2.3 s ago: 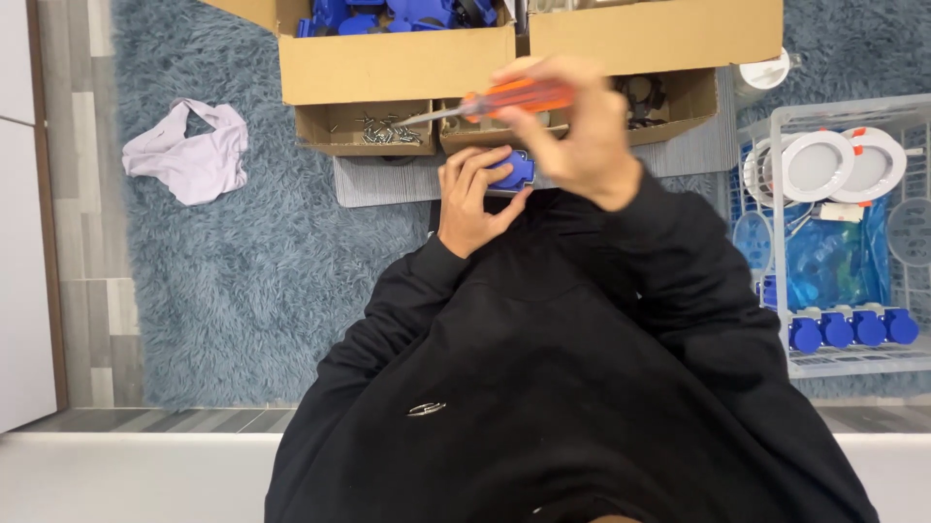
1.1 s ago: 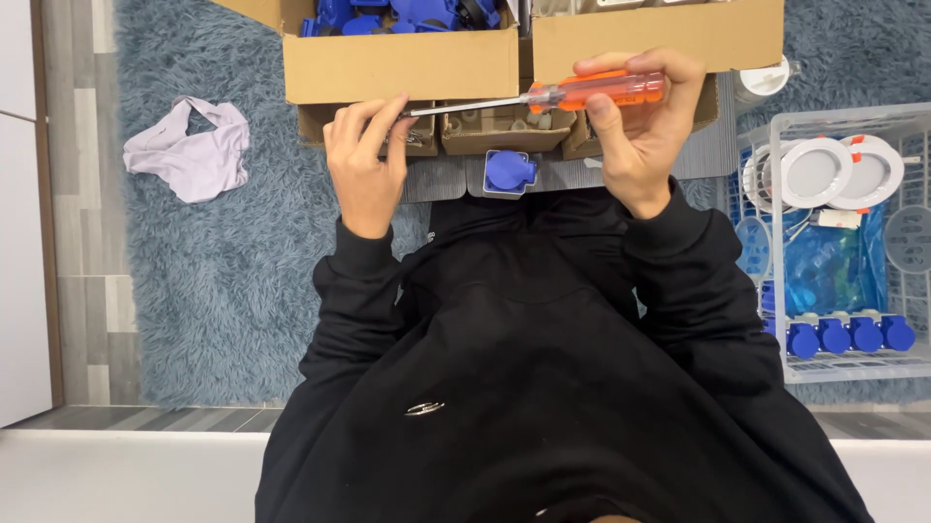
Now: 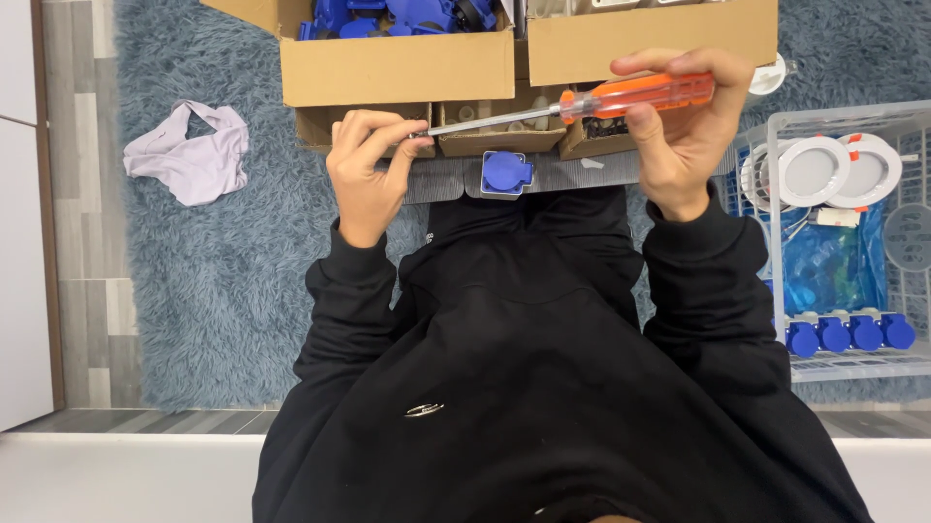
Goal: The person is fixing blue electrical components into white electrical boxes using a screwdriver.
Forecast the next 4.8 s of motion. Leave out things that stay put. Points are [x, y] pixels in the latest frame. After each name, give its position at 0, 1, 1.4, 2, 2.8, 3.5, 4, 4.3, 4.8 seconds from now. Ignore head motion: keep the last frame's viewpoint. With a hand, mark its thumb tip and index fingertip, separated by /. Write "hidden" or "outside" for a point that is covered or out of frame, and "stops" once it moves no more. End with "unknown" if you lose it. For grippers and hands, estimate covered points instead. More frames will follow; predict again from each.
orange-handled screwdriver: [582, 106] [607, 136] [571, 149] [566, 137] [561, 146] [567, 131] [554, 135] [557, 133] [554, 163]
small metal screw: [419, 134] [521, 176] [515, 179] hidden hidden hidden hidden hidden hidden
left hand: [433, 138]/[426, 126] [533, 189]/[515, 170] [526, 184]/[507, 175] [523, 187]/[505, 179] [523, 186]/[505, 179] [521, 184]/[505, 178] stops
right hand: [631, 102]/[683, 67] [620, 140]/[676, 85] [590, 157]/[597, 101] [575, 150]/[569, 75] [525, 152]/[560, 85] [512, 145]/[551, 79] [567, 154]/[542, 75] [514, 135]/[540, 80] [565, 172]/[523, 118]

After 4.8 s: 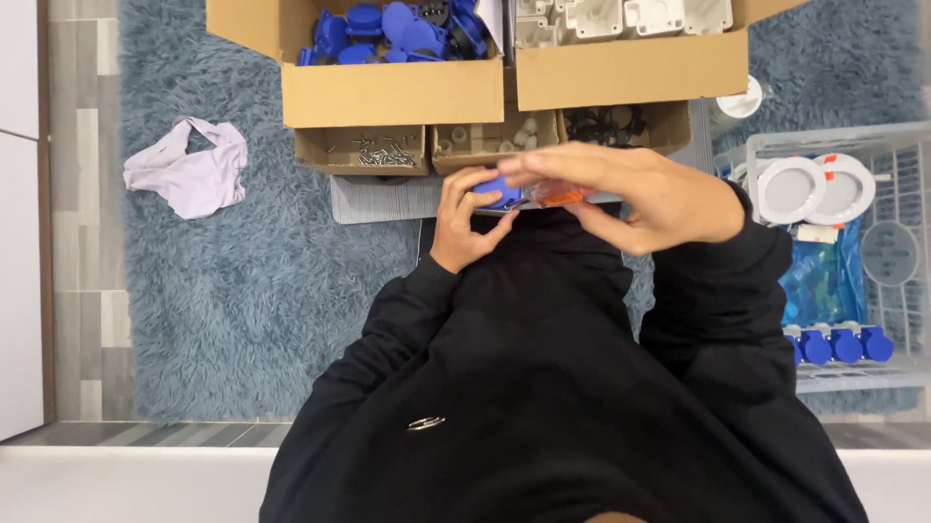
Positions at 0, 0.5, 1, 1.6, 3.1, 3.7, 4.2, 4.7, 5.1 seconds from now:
orange-handled screwdriver: [550, 195] [551, 183] [546, 197] [553, 199] [510, 136] [566, 138] [574, 139] [567, 161] [570, 163]
small metal screw: hidden hidden hidden hidden hidden [417, 144] [406, 152] [410, 164] [412, 162]
left hand: [517, 210]/[501, 194] [520, 210]/[505, 194] [516, 212]/[501, 196] [517, 211]/[502, 195] [447, 184]/[427, 171] [418, 145]/[420, 134] [401, 158]/[402, 150] [413, 168]/[417, 158] [393, 167]/[402, 156]
right hand: [560, 202]/[522, 154] [509, 184]/[537, 137] [560, 213]/[532, 163] [553, 216]/[530, 180] [535, 140]/[572, 107] [621, 135]/[664, 112] [640, 135]/[682, 115] [620, 159]/[665, 140] [625, 169]/[671, 152]

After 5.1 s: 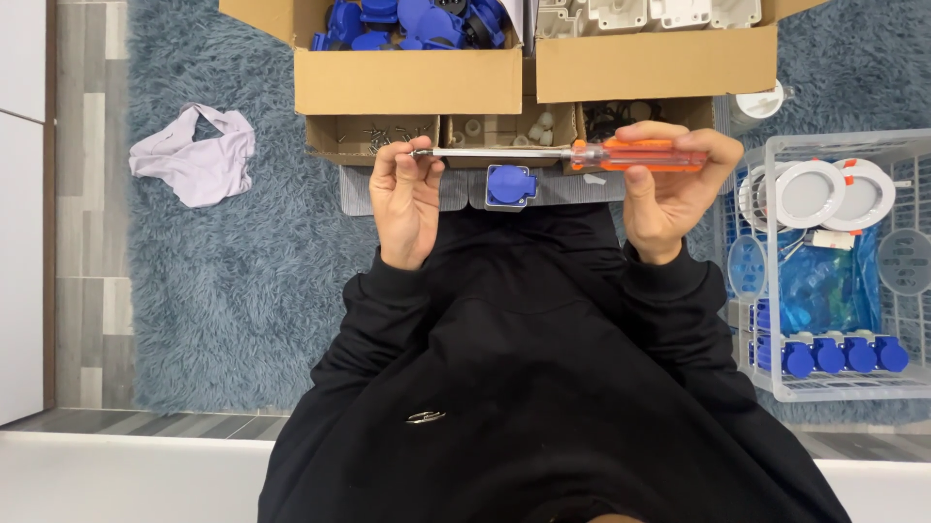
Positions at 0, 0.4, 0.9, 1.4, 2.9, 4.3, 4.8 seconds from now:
orange-handled screwdriver: [579, 155] [569, 173] [595, 179] [526, 216] [439, 157] [478, 174] [487, 178]
small metal screw: [419, 153] [415, 150] [439, 183] [472, 251] [494, 191] hidden hidden
left hand: [400, 157]/[409, 147] [395, 153]/[406, 143] [413, 180]/[421, 176] [528, 247]/[516, 191] [450, 165]/[391, 132] [485, 181]/[501, 142] [487, 184]/[515, 151]
right hand: [635, 163]/[683, 146] [609, 189]/[649, 183] [640, 194]/[684, 168] [531, 221]/[566, 163] [494, 203]/[515, 169] stops

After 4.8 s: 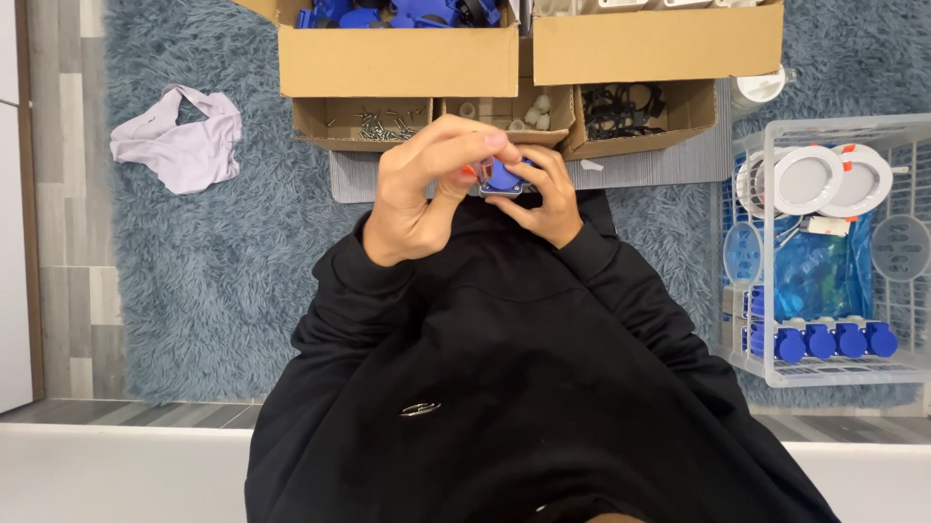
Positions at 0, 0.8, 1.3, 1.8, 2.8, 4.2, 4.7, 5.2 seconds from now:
left hand: [479, 173]/[508, 139] [488, 169]/[515, 128] [496, 171]/[516, 124] [506, 181]/[513, 126] [506, 168]/[510, 118] [490, 170]/[513, 135] [498, 174]/[521, 136] [495, 167]/[517, 120]

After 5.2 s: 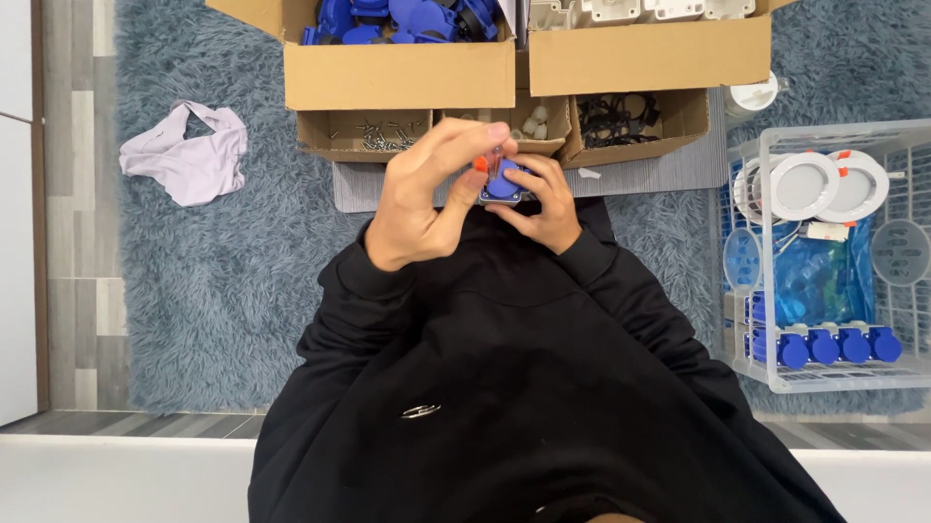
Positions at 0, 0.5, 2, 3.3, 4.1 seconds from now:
orange-handled screwdriver: [487, 161] [482, 165] [273, 171] [258, 216] [386, 245]
small metal screw: hidden hidden hidden [400, 143] [507, 223]
left hand: [492, 171]/[513, 125] [502, 183]/[499, 127] [331, 172]/[179, 190] [263, 227]/[121, 272] [402, 269]/[265, 245]
right hand: [488, 202]/[504, 167] [488, 202]/[505, 168] [485, 204]/[502, 170] [497, 216]/[516, 181] [520, 216]/[521, 208]

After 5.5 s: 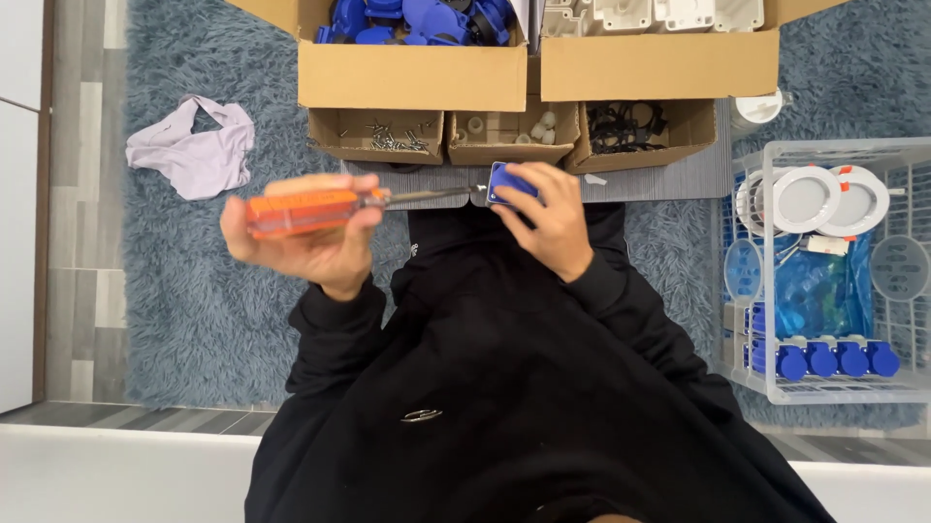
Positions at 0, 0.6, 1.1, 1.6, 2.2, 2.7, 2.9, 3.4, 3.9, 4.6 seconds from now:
orange-handled screwdriver: [356, 203] [388, 139] [446, 121] [479, 111] [491, 111] [493, 105] [497, 111] [500, 112] [494, 106] [502, 115]
small metal screw: [480, 189] [472, 167] [483, 167] [496, 167] [495, 171] hidden hidden hidden hidden hidden
left hand: [373, 213]/[230, 199] [423, 138]/[311, 103] [485, 136]/[424, 78] [477, 90]/[485, 61] [494, 96]/[514, 59] [510, 106]/[523, 63] [505, 98]/[523, 56] [506, 102]/[526, 61] [517, 116]/[514, 52] [506, 105]/[523, 60]
right hand: [489, 207]/[496, 185] [490, 208]/[498, 203] stops

